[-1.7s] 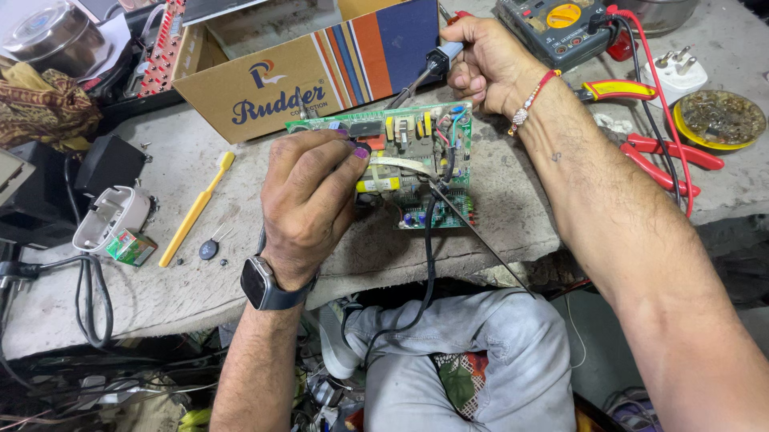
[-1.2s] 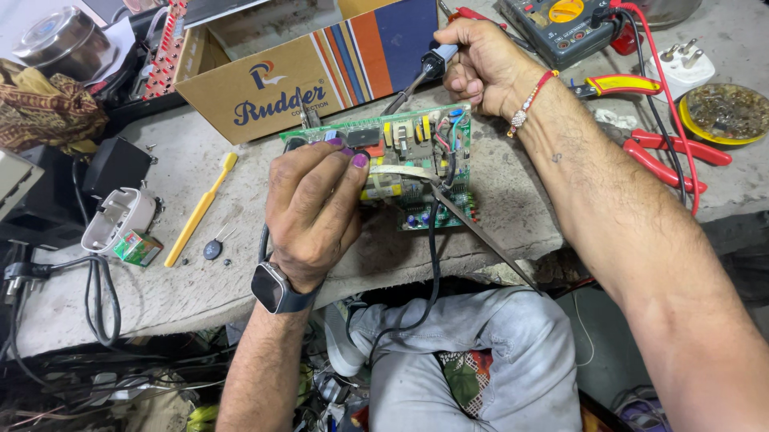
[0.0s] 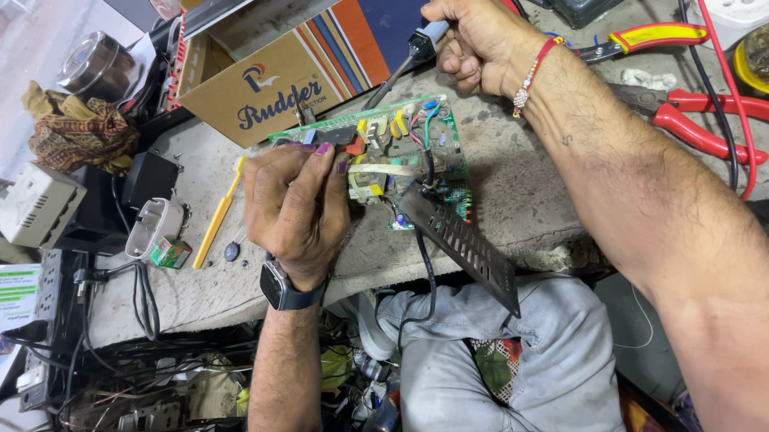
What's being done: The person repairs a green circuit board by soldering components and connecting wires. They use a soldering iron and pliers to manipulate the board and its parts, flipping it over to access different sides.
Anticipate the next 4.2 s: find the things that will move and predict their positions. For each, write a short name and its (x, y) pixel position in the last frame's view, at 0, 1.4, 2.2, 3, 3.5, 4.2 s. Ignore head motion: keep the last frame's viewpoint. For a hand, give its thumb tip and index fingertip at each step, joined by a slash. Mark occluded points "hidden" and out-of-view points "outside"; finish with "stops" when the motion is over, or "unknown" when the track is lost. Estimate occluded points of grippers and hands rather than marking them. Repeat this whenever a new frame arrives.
green circuit board with attached metal panels: (382, 166) (370, 159) (375, 161) (366, 161) (374, 166) (373, 167)
soldering iron with light blue handle: (429, 37) (421, 46) (423, 41) outside (376, 56) (378, 62)
left hand: (341, 158)/(327, 152) (331, 157)/(320, 153) (339, 165)/(331, 154) (346, 163)/(333, 152) (349, 176)/(333, 167) (344, 179)/(327, 160)
right hand: (427, 10)/(442, 42) (424, 14)/(444, 50) (425, 12)/(442, 43) outside (363, 89)/(361, 43) (363, 93)/(368, 44)

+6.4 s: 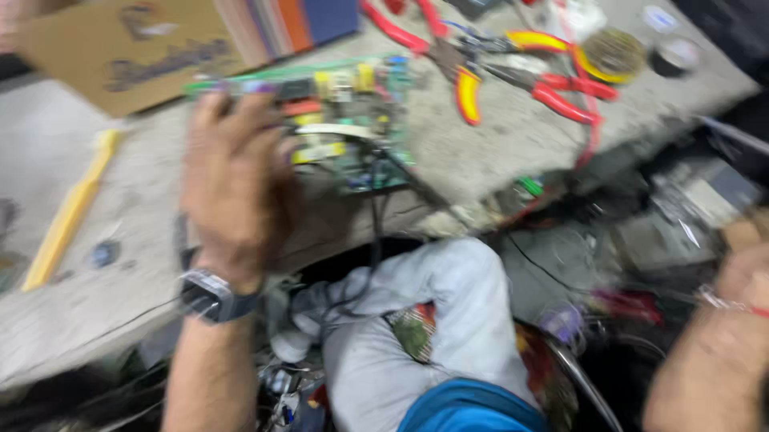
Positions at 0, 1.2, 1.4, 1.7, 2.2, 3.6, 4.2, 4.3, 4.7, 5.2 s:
green circuit board with attached metal panels: (322, 126) (303, 163) (296, 175) (284, 165) (342, 186) (326, 184) stops
soldering iron with light blue handle: (739, 136) (654, 167) (656, 177) (659, 199) stops
small black disc component: hidden (269, 220) (313, 219) (289, 228) (505, 159) hidden hidden hidden hidden hidden
grey multimeter probe with red lead: hidden hidden hidden hidden hidden hidden (565, 271) (551, 272) (353, 320) (346, 329)
left hand: (281, 133)/(274, 126) (258, 219)/(257, 210) (296, 221)/(291, 218) (307, 222)/(287, 216) (301, 188)/(325, 167) (265, 320)/(268, 310) (509, 346)/(497, 298) (520, 345)/(521, 312) (338, 311)/(370, 304) (321, 304)/(366, 292)
right hand: outside (666, 176)/(638, 182) (587, 178)/(603, 172) (323, 239)/(301, 211) (510, 143)/(516, 129) (480, 239)/(484, 243) (590, 245)/(577, 248) (603, 242)/(585, 245) (545, 328)/(519, 302) (454, 310)/(447, 305)

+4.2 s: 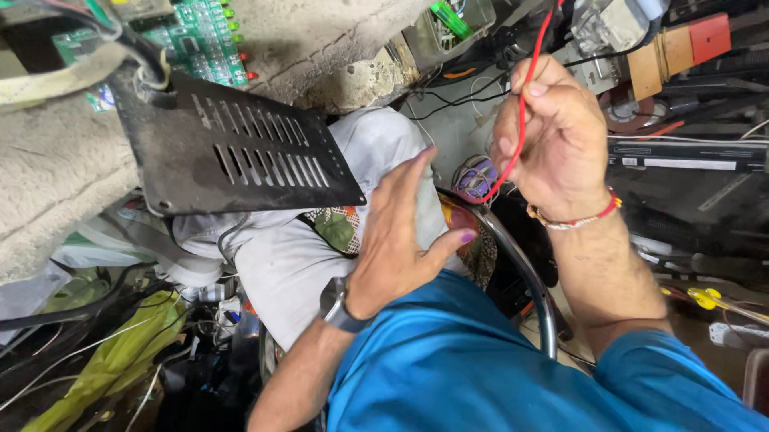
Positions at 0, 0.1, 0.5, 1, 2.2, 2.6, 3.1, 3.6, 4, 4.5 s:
grey multimeter probe with red lead: (519, 132) (509, 137) (281, 251) (304, 236) (389, 261) (348, 301) stops
grey multimeter probe with black lead: hidden hidden hidden hidden hidden (444, 83) (484, 133) (454, 224) (484, 199) (464, 187)
left hand: (452, 234)/(433, 182) (464, 228)/(462, 192) (247, 236)/(289, 218) (221, 234)/(276, 207) (368, 268)/(347, 213) (412, 220)/(404, 180) (470, 209)/(463, 172) (513, 129)/(508, 117) (412, 214)/(418, 173) (424, 232)/(427, 206)
right hand: (538, 92)/(522, 100) (560, 82)/(536, 92) (497, 219)/(460, 188) (387, 205)/(378, 200) (422, 96)/(432, 87) (430, 96)/(442, 89) (523, 86)/(523, 77) (440, 230)/(440, 234) (537, 127)/(505, 159) (506, 136)/(477, 161)

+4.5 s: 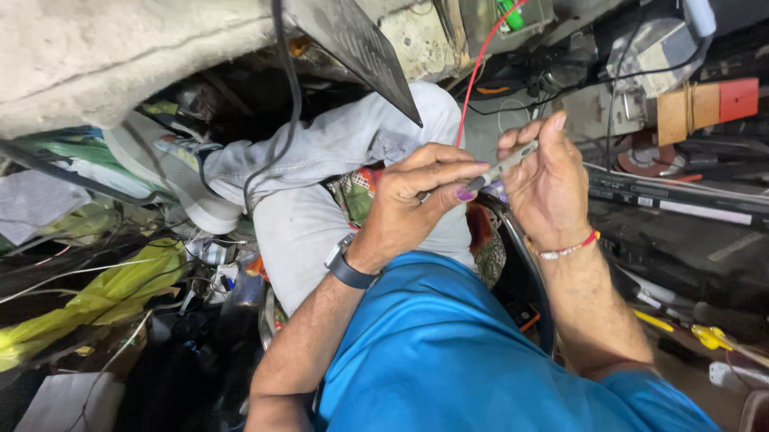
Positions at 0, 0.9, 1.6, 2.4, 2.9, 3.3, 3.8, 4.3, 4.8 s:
green circuit board with attached metal panels: outside outside outside (132, 79) (143, 79) (140, 77) (146, 75) (145, 75) (147, 66)
grey multimeter probe with black lead: (505, 166) (541, 6) outside outside outside (142, 57) (141, 80) (131, 82) (123, 100)
right hand: (562, 124)/(526, 142) (465, 158)/outside outside (468, 217)/outside (193, 54)/outside (118, 118)/(138, 50) (111, 132)/(133, 49) (104, 143)/(93, 50) (94, 153)/(89, 77)

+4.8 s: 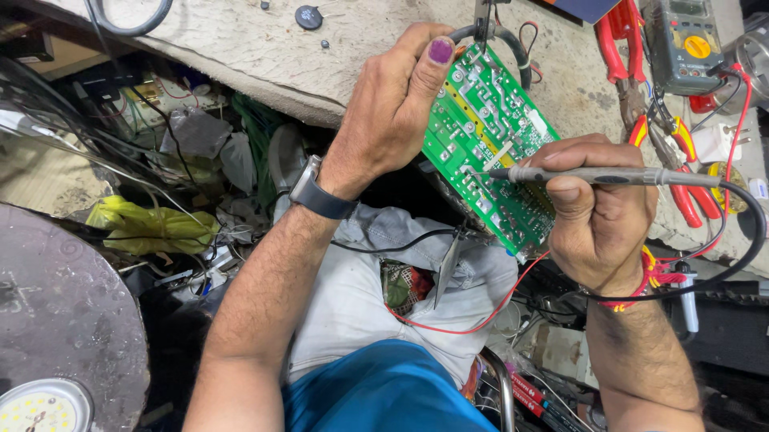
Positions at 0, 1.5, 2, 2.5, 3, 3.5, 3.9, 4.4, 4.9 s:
green circuit board with attached metal panels: (493, 146) (485, 132) (485, 137) (484, 138) (486, 137) (498, 142) (496, 137) (494, 134) (470, 125)
grey multimeter probe with black lead: (589, 175) (573, 130) (566, 149) (560, 163) (577, 139) (628, 161) (594, 160) (587, 180) (512, 153)
left hand: (444, 46)/(454, 37) (442, 3)/(421, 52) (440, 0)/(420, 50) outside/(423, 53) outside/(426, 51) (434, 37)/(435, 58) (435, 37)/(435, 56) (441, 33)/(442, 55) (426, 5)/(423, 38)
right hand: (560, 178)/(561, 157) (512, 151)/(517, 143) (516, 151)/(508, 139) (512, 163)/(514, 145) (511, 158)/(512, 142) (525, 164)/(535, 144) (520, 170)/(523, 156) (512, 185)/(517, 166) (477, 177)/(466, 160)

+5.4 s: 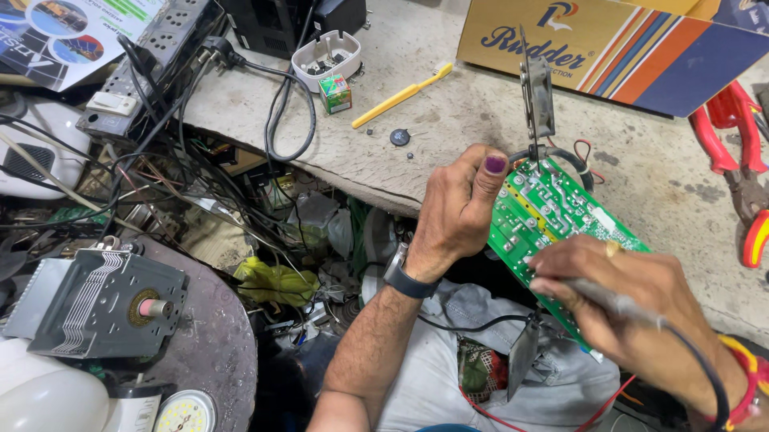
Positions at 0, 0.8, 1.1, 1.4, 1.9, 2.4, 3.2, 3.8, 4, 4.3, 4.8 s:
green circuit board with attached metal panels: (555, 240) (563, 241) (559, 240) (555, 247) (569, 251) (567, 244) (566, 241) (563, 245) (568, 246) (580, 252) (601, 241)
grey multimeter probe with black lead: (603, 298) (614, 318) (619, 279) (603, 276) (709, 272) (669, 263) (662, 326) (666, 290) (679, 275) (745, 368) outside
left hand: (501, 157)/(504, 173) (504, 157)/(504, 174) (503, 156)/(502, 175) (504, 159)/(505, 176) (505, 173)/(505, 184) (509, 173)/(511, 180) (515, 171)/(508, 188) (513, 171)/(504, 190) (511, 173)/(500, 192) (509, 177)/(511, 183) (553, 162)/(505, 154)
right hand: (550, 288)/(548, 275) (547, 290)/(547, 272) (554, 287)/(555, 269) (547, 285)/(548, 270) (623, 270)/(639, 255) (587, 270)/(592, 258) (556, 286)/(574, 275) (566, 280)/(575, 269) (603, 275)/(611, 262) (659, 329)/(692, 310) outside

